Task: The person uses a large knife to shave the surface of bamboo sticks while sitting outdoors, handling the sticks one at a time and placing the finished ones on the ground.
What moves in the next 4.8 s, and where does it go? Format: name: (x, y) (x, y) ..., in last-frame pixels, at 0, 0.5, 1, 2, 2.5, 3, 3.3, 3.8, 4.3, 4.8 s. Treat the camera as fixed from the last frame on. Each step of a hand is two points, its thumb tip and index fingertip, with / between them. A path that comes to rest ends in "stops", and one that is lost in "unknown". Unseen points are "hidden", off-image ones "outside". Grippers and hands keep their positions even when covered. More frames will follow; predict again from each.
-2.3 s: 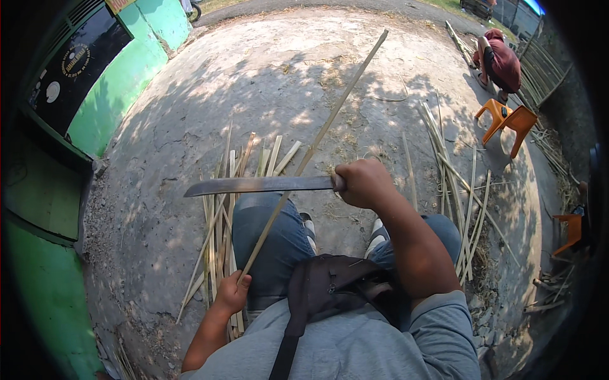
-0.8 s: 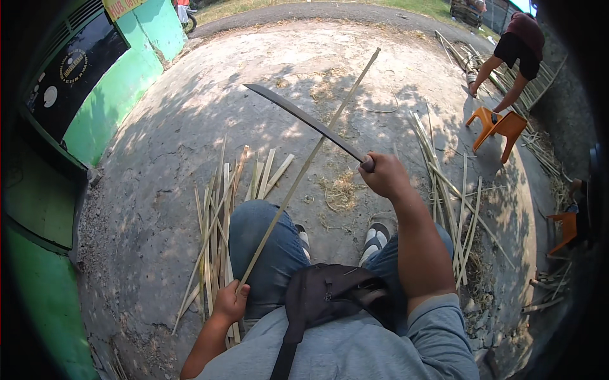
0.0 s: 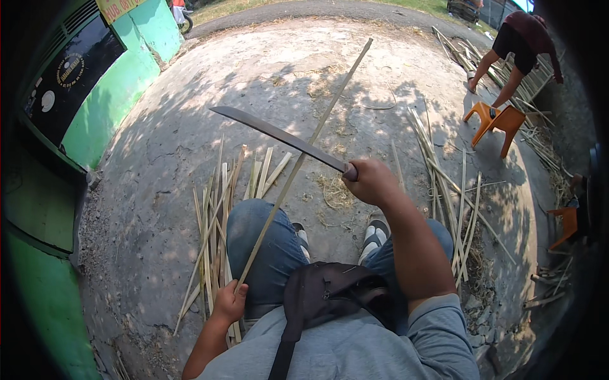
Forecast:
large machete knife: (291, 141) (305, 131) (273, 175) (301, 129) (303, 128) (273, 208) (315, 118) (273, 182) (276, 154) (320, 112)
right hand: (347, 174)/(352, 173) (354, 165)/(358, 166) (340, 181)/(344, 179) (351, 166)/(355, 168) (352, 161)/(358, 165) (335, 190)/(338, 187) (358, 156)/(363, 161) (339, 177)/(344, 176) (341, 173)/(346, 172) (356, 163)/(361, 163)

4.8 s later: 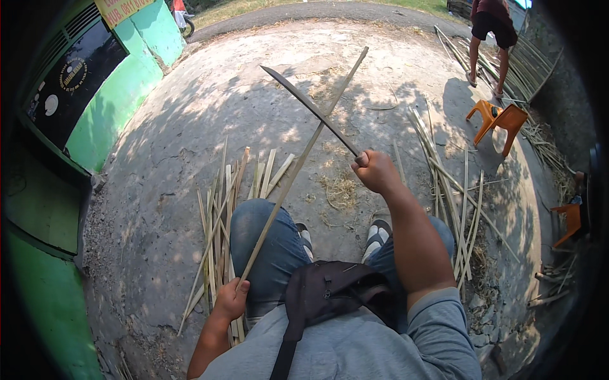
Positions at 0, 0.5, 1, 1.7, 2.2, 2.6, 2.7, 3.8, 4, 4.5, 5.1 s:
large machete knife: (319, 114) (281, 175) (276, 156) (277, 150) (302, 130) (270, 195) (271, 190) (292, 139) (266, 186) (284, 156) (282, 157)
long thin bamboo stick: (302, 161) (300, 154) (297, 146) (295, 149) (296, 158) (295, 153) stops
right hand: (355, 163)/(359, 163) (344, 175)/(349, 173) (340, 172)/(346, 170) (339, 172)/(343, 172) (350, 164)/(353, 165) (334, 189)/(336, 186) (335, 183)/(339, 180) (345, 170)/(347, 169) (329, 189)/(332, 186) (342, 178)/(344, 176) (344, 174)/(346, 173)

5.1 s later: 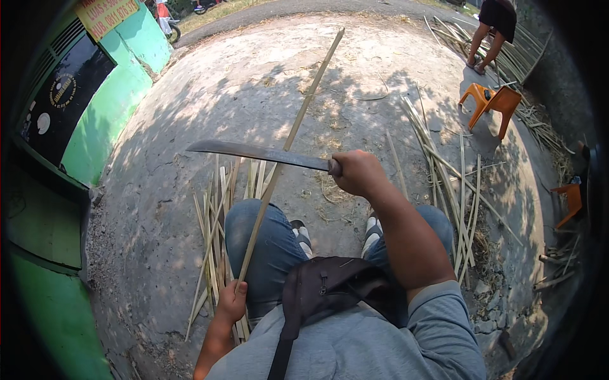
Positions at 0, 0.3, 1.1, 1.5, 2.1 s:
large machete knife: (272, 155) (258, 198) (260, 199) (264, 167) (286, 117)
right hand: (336, 168)/(338, 167) (322, 189)/(324, 186) (325, 185)/(326, 183) (333, 178)/(334, 175) (320, 165)/(328, 159)

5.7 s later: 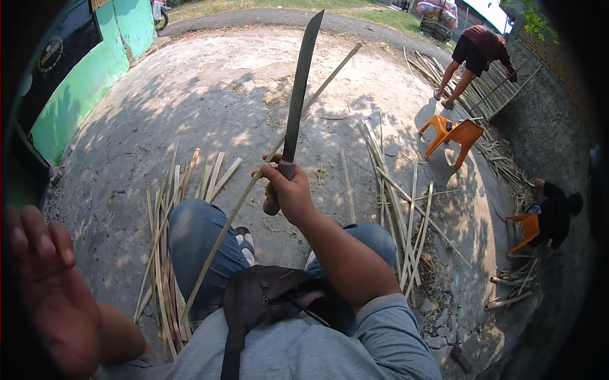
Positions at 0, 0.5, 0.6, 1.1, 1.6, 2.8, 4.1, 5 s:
large machete knife: (295, 112) (303, 106) (305, 106) (205, 190) (208, 206) (203, 214) (225, 158) (211, 201)
long thin bamboo stick: (264, 166) (276, 145) (277, 144) (258, 149) (247, 147) (251, 153) (232, 146) (256, 157)
right hand: (267, 167)/(266, 159) (265, 164)/(265, 155) (266, 164)/(265, 155) (265, 193)/(272, 189) (266, 201)/(268, 198) (262, 204)/(268, 203) (280, 183)/(284, 185) (274, 192)/(280, 192)

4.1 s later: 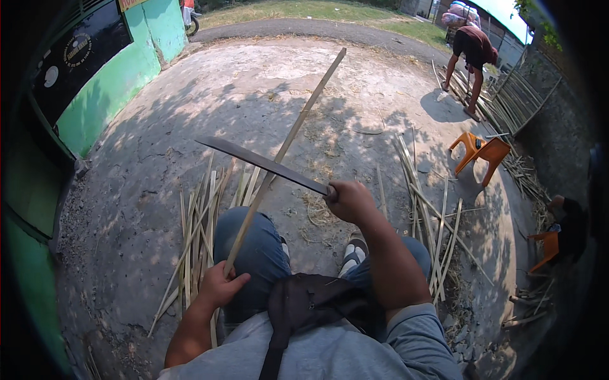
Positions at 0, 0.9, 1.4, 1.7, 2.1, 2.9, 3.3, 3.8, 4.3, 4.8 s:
large machete knife: (273, 167) (257, 209) (251, 218) (282, 149) (257, 212) (273, 170) (265, 175) (251, 215) (257, 186) (285, 151)
long thin bamboo stick: (280, 156) (303, 168) (297, 157) (300, 158) (304, 157) (294, 154) stops
right hand: (327, 195)/(331, 197) (322, 203)/(327, 204) (314, 208)/(321, 206) (336, 184)/(341, 186) (324, 201)/(330, 201) (334, 186)/(338, 188) (331, 189)/(336, 189) (316, 206)/(322, 204) (325, 197)/(329, 197) (338, 185)/(341, 187)

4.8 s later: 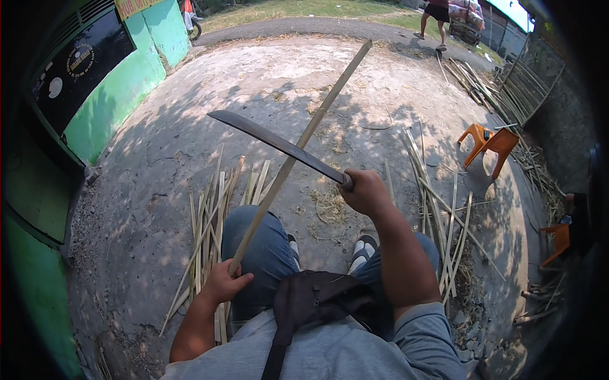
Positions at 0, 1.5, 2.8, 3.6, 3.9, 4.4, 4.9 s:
large machete knife: (289, 148) (265, 185) (279, 165) (279, 159) (262, 210) (262, 193) (271, 187)
right hand: (344, 180)/(347, 182) (327, 197)/(331, 196) (337, 189)/(340, 188) (333, 188)/(338, 188) (326, 205)/(328, 203) (325, 198)/(330, 198) (334, 195)/(338, 194)

